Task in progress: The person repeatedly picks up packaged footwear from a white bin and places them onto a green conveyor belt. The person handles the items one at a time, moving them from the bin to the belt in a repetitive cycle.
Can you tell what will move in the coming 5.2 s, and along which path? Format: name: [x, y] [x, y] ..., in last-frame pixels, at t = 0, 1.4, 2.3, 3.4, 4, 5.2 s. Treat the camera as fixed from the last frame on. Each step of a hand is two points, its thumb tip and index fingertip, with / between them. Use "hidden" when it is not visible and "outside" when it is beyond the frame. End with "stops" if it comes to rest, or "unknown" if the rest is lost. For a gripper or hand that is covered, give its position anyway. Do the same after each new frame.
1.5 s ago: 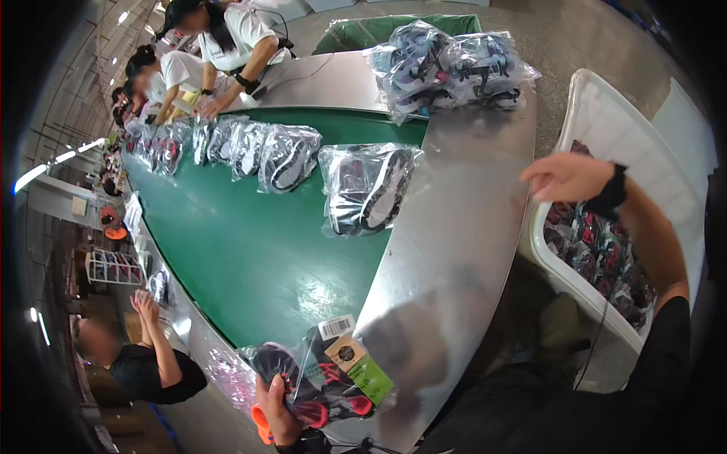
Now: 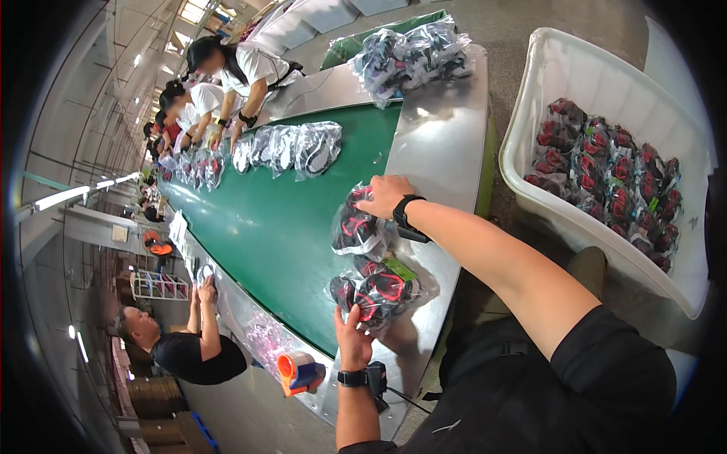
bagged black and red shoes: [376, 293] [499, 257] [559, 244] [653, 172] hidden hidden
bagged black and red shoes: [361, 221] [645, 208] [671, 239] hidden hidden hidden
bagged black and red shoes: [317, 148] [317, 148] [317, 148] [317, 148] [322, 286] [482, 217]
left hand: [354, 307]/[346, 300] [471, 248]/[468, 231] [539, 230]/[533, 210] [486, 265]/[476, 224] [311, 286]/[296, 284] [450, 228]/[451, 219]
right hand: [363, 205]/[377, 188] [651, 212]/[649, 206] [622, 235]/[617, 225] [657, 200]/[667, 168] [630, 244]/[635, 220] [471, 263]/[474, 216]

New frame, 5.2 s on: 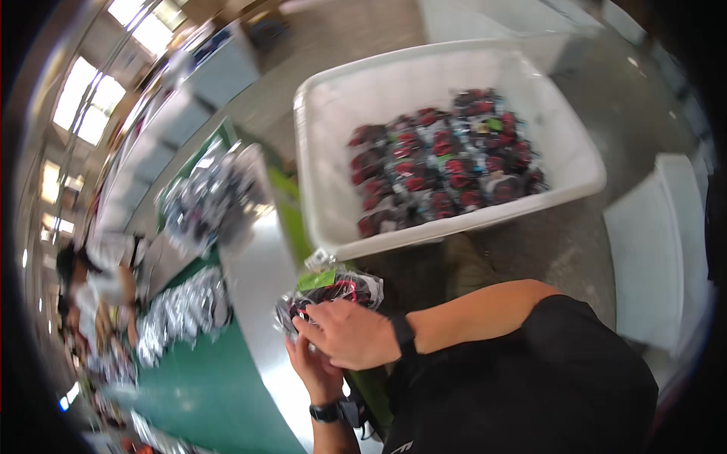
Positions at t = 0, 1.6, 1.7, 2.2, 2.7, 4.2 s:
bagged black and red shoes: [329, 297] [492, 144] stops
bagged black and red shoes: [206, 300] [218, 289] [218, 290] [261, 323] [272, 314] [261, 246]
bagged black and red shoes: [192, 308] [192, 308] [192, 308] [192, 308] [192, 308] [203, 298]
left hand: [299, 334]/[300, 323] [221, 298]/[220, 303] [221, 299]/[219, 304] [244, 350]/[236, 342] [267, 333]/[249, 327] [221, 294]/[205, 298]
right hand: [329, 352]/[302, 320] [500, 211]/[493, 188] [496, 213]/[490, 191] [449, 240]/[437, 218] [399, 281]/[382, 261] [428, 272]/[422, 251]

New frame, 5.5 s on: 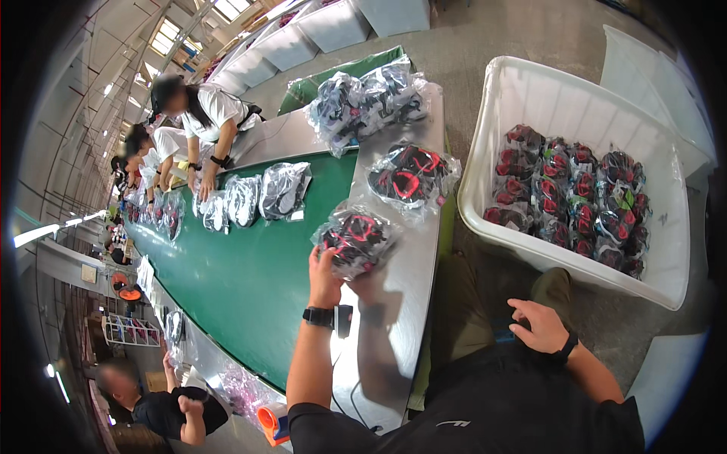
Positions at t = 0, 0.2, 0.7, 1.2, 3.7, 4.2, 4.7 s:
bagged black and red shoes: [356, 241] [369, 232] stops
bagged black and red shoes: [284, 191] [284, 191] [292, 187] [273, 222] hidden hidden hidden
left hand: [330, 247]/[321, 243] [310, 231]/[314, 242] [288, 201]/[272, 209] [302, 246]/[289, 247] unknown
right hand: [515, 329]/[513, 303] [528, 327]/[529, 303] [528, 305]/[523, 284] [523, 314]/[522, 295] [504, 300]/[506, 281] [503, 302]/[506, 282] [510, 313]/[508, 292]

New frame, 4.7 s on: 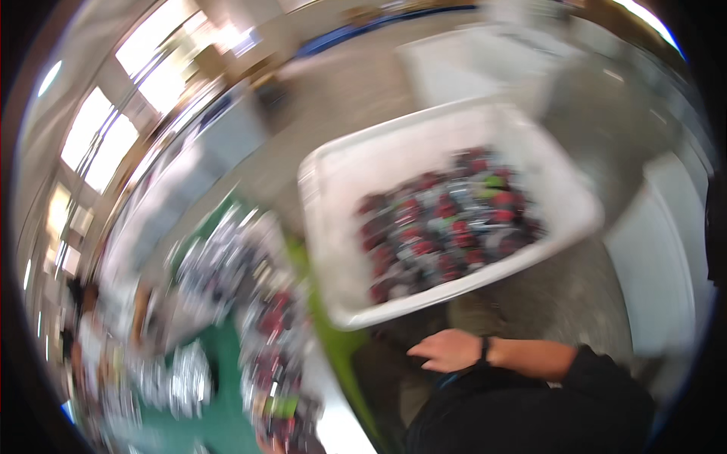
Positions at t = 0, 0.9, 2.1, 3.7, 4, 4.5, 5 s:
bagged black and red shoes: [191, 380] [191, 380] [229, 386] hidden hidden hidden hidden
right hand: [426, 367]/[412, 353] [270, 380]/[253, 368] [374, 371]/[355, 363] [506, 246]/[497, 229] [478, 254]/[464, 239] [466, 267]/[452, 253] [448, 290]/[435, 280]

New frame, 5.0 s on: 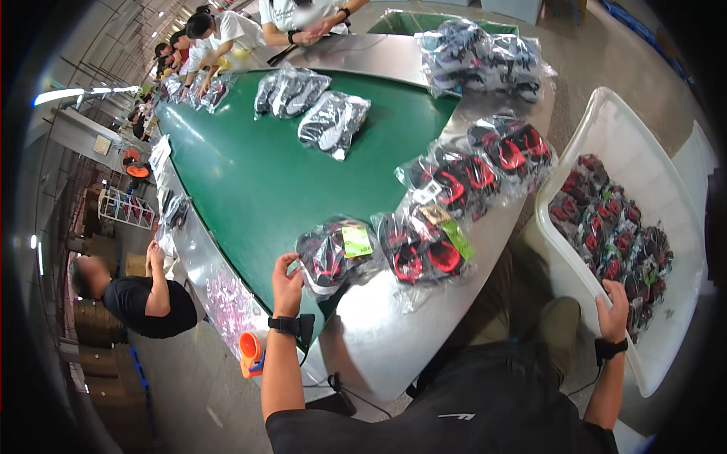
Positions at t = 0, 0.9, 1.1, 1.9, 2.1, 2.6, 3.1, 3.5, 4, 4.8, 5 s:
bagged black and red shoes: [337, 254] [350, 230] [501, 259] [643, 204] hidden hidden hidden hidden [642, 219] stops
bagged black and red shoes: [334, 123] [334, 123] [334, 123] [334, 123] [334, 123] [349, 139] [332, 158] [345, 182] [389, 137] [613, 245] [631, 237]
left hand: [303, 271]/[295, 254] [317, 261]/[269, 228] [453, 283]/[416, 231] [471, 284]/[473, 257] [415, 245]/[410, 224] [334, 134]/[313, 126] [336, 181]/[315, 170] [319, 195]/[303, 200] [352, 155]/[373, 149] [621, 275]/[610, 242] [602, 279]/[602, 259]
right hand: [603, 300]/[606, 284] [536, 334]/[547, 311] [495, 343]/[501, 324] [665, 245]/[673, 215] [646, 261]/[658, 236] [624, 298]/[634, 277] [612, 293]/[618, 277] [607, 301]/[613, 283] [597, 299]/[613, 274] [635, 266]/[640, 256] [646, 263]/[651, 247]

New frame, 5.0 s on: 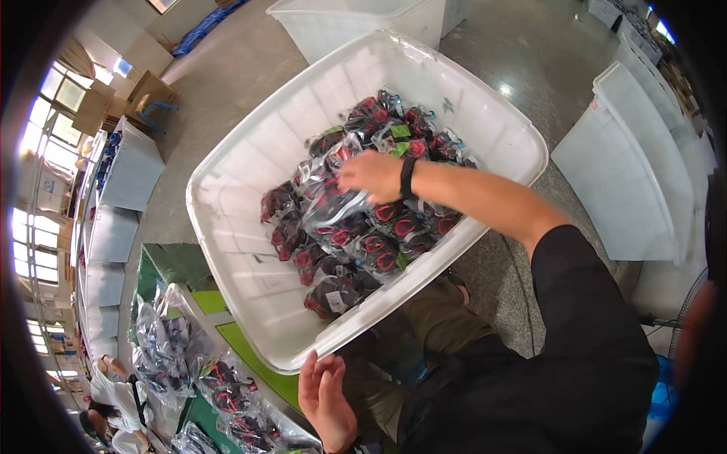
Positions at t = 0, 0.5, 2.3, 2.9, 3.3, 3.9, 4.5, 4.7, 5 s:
bagged black and red shoes: [403, 145] [403, 145] [403, 145] [403, 145] [403, 145] [403, 145] [403, 145] [407, 165] [412, 168]
bagged black and red shoes: [442, 196] [441, 198] [330, 415] [348, 426] [350, 426] [352, 426] [364, 408] [360, 410] [345, 409]
bagged black and red shoes: [334, 199] [361, 170] stops
left hand: [326, 376]/[311, 353] [320, 416]/[312, 405] [293, 444]/[306, 412] outside/[325, 422] outside/[334, 421] [306, 449]/[327, 418] [329, 443]/[333, 428] [319, 432]/[334, 421] [309, 412]/[325, 405]
right hand: [360, 195]/[340, 186] [455, 179]/[435, 159] [369, 403]/[326, 381] [375, 387]/[345, 381] [380, 392]/[347, 388] [373, 386]/[346, 380] [392, 200]/[395, 205] [416, 156]/[424, 162] [418, 163]/[431, 169]

